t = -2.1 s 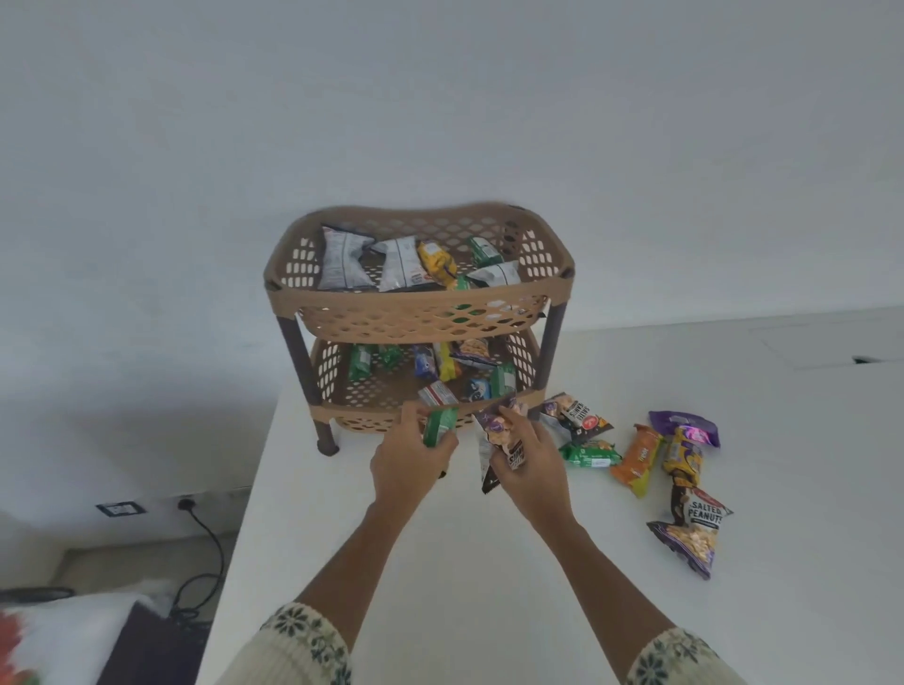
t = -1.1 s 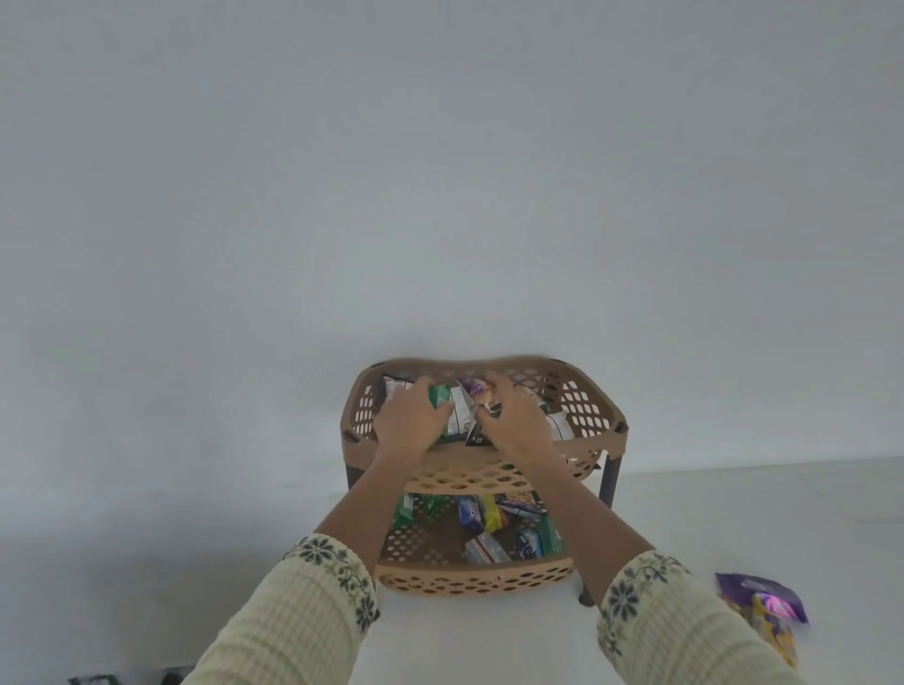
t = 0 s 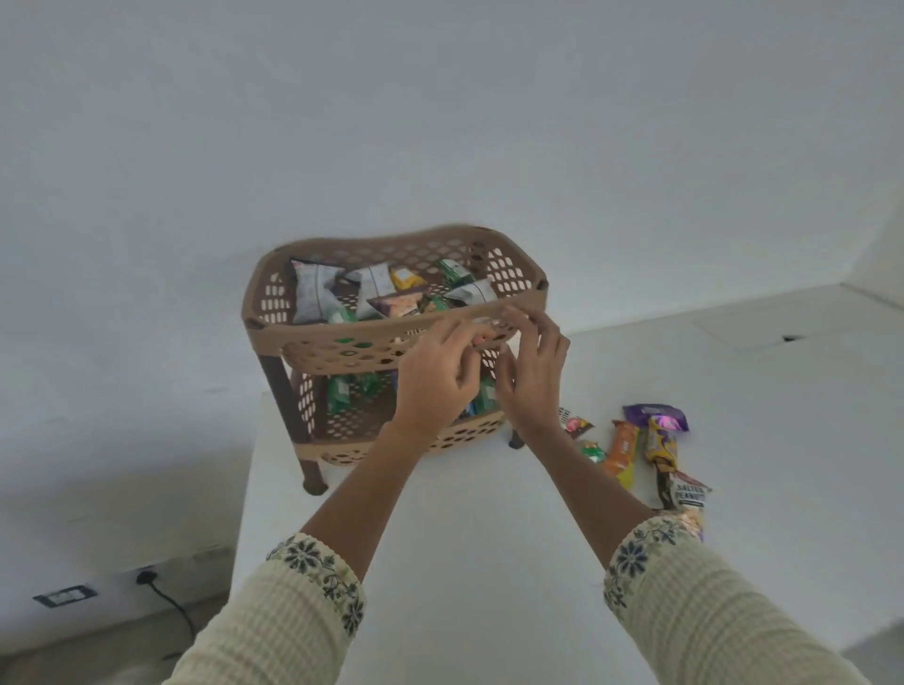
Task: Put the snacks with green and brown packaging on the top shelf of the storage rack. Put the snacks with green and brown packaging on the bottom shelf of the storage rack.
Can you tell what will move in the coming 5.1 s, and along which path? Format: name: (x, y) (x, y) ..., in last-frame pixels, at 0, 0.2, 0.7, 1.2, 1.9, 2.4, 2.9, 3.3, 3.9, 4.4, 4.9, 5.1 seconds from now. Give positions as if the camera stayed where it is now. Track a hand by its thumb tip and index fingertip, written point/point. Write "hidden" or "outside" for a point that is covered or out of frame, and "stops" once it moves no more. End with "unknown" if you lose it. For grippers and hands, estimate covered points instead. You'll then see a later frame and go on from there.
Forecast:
green snack packet: (590, 452) (590, 452) (590, 452) (596, 465) (500, 512) (379, 433) (351, 387) (342, 392) (349, 426) stops
brown salted peanuts packet: (685, 500) (685, 500) (662, 488) (647, 480) (538, 503) (413, 423) (370, 390) (366, 408) hidden hidden hidden hidden
left hand: (466, 340)/(485, 332) (524, 402)/(535, 392) (577, 473)/(574, 438) (587, 487)/(582, 445) (509, 520)/(486, 488) (391, 438)/(361, 416) (352, 396)/(344, 381) (344, 415)/(342, 396) (338, 454)/(340, 419) (352, 496)/(333, 433) stops
right hand: (512, 352)/(511, 313) (550, 401)/(546, 374) (645, 488)/(659, 453) (638, 508)/(642, 472) (541, 515)/(536, 487) (414, 435)/(410, 407) (370, 391)/(373, 362) (374, 399)/(372, 376) (345, 417)/(347, 408) (351, 424)/(343, 406) (346, 411)/(348, 399) (369, 410)/(370, 396)

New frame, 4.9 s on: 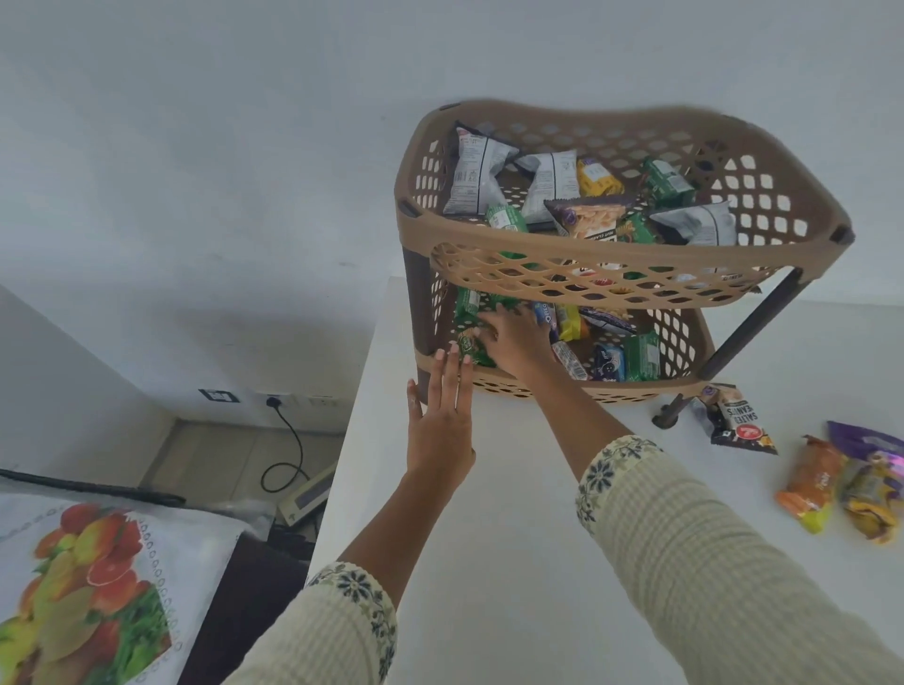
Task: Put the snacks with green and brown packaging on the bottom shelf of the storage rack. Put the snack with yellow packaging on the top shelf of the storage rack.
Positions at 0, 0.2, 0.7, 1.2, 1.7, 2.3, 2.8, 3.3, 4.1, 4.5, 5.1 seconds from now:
yellow snack packet: (873, 501) (873, 501) (873, 501) (873, 501) (873, 501) (901, 529) (815, 423) (594, 334) (452, 163) (456, 213) (456, 213)
left hand: (465, 433)/(460, 358) (469, 430)/(461, 357) (569, 478)/(564, 399) (721, 524)/(724, 458) (758, 509)/(769, 444) (770, 525)/(784, 460) (700, 478)/(710, 412) (560, 393)/(536, 334) (444, 309)/(430, 215) (442, 312)/(429, 217) (463, 341)/(438, 264)
right hand: (479, 330)/(481, 315) (508, 340)/(511, 322) (594, 474)/(599, 430) (800, 485)/(819, 454) (803, 471)/(831, 452) (847, 528)/(854, 498) (760, 463)/(757, 417) (555, 381)/(544, 334) (446, 188)/(433, 124) (478, 119)/(473, 124) (498, 346)/(499, 290)

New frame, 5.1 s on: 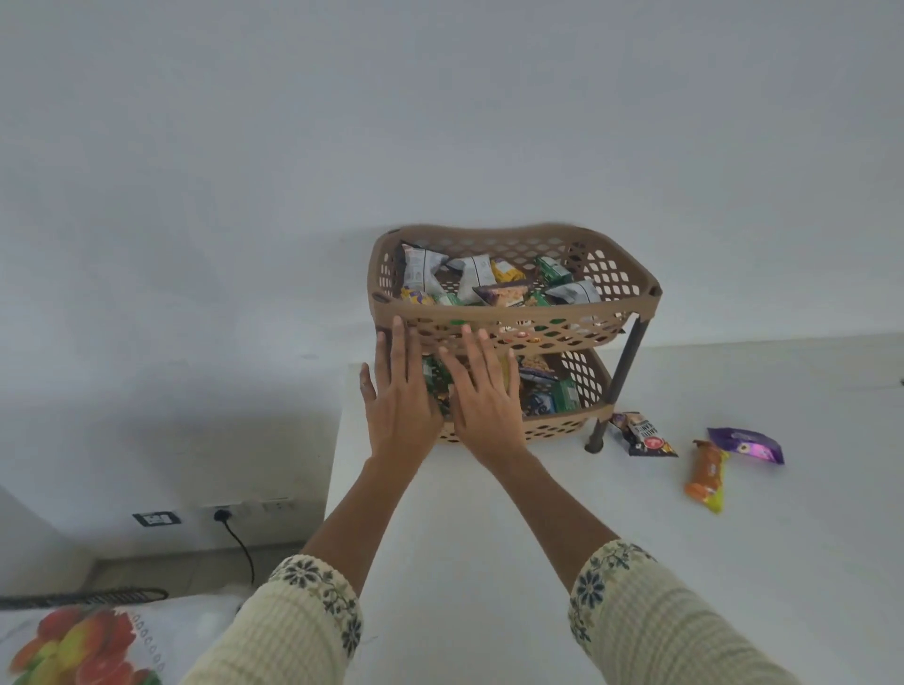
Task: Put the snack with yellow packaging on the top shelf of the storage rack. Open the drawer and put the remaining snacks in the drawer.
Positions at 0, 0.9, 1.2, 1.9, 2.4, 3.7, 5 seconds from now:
left hand: (431, 386)/(407, 332) outside outside outside outside outside (665, 494)/(631, 470)
right hand: (457, 388)/(452, 347) outside outside outside outside outside (696, 520)/(712, 475)

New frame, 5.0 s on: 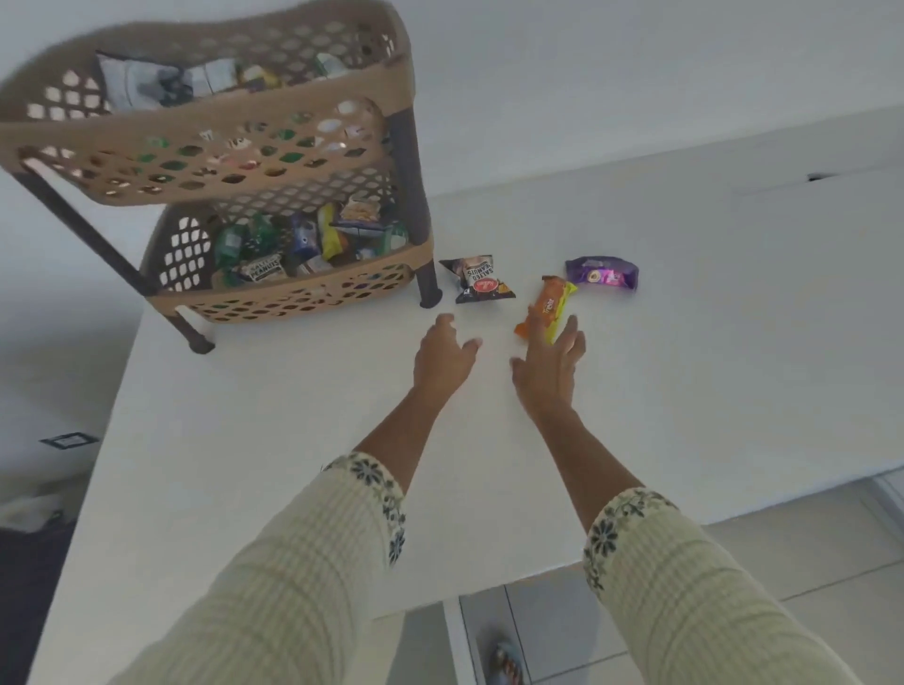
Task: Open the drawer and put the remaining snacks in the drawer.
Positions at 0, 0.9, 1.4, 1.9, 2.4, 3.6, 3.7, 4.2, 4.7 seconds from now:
brown salted peanuts packet: (477, 280) (471, 358) (335, 584) outside outside outside stops
orange snack packet: (547, 308) (540, 361) (388, 586) outside outside outside stops
left hand: (479, 339)/(452, 318) (434, 386)/(440, 368) (277, 667)/(290, 641) outside outside (373, 517)/(396, 496) (418, 470)/(434, 449) (544, 337)/(539, 311) (543, 355)/(534, 322)
right hand: (518, 360)/(537, 310) (525, 403)/(518, 394) (374, 668)/(370, 617) outside outside (461, 518)/(446, 495) (495, 474)/(483, 451) (584, 323)/(599, 282) (594, 305)/(600, 276)

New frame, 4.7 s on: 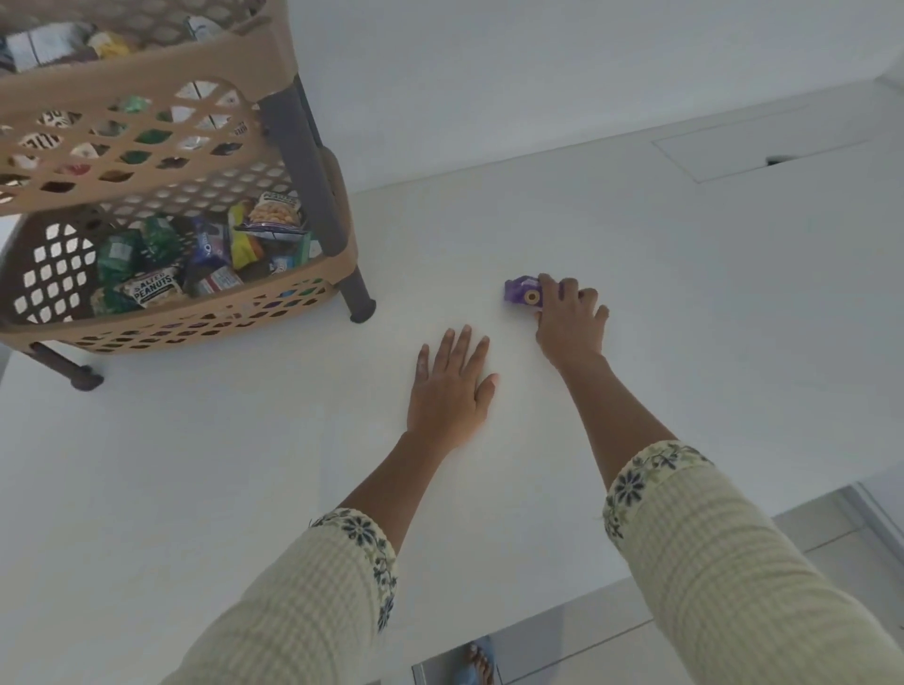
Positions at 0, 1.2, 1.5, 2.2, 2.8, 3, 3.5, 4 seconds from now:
purple snack packet: (537, 291) outside outside outside outside outside outside hidden
white drawer: outside outside outside outside outside outside outside (287, 670)
left hand: (488, 375)/(479, 336) outside outside outside outside outside outside outside
right hand: (544, 313)/(550, 281) outside outside outside outside outside outside outside

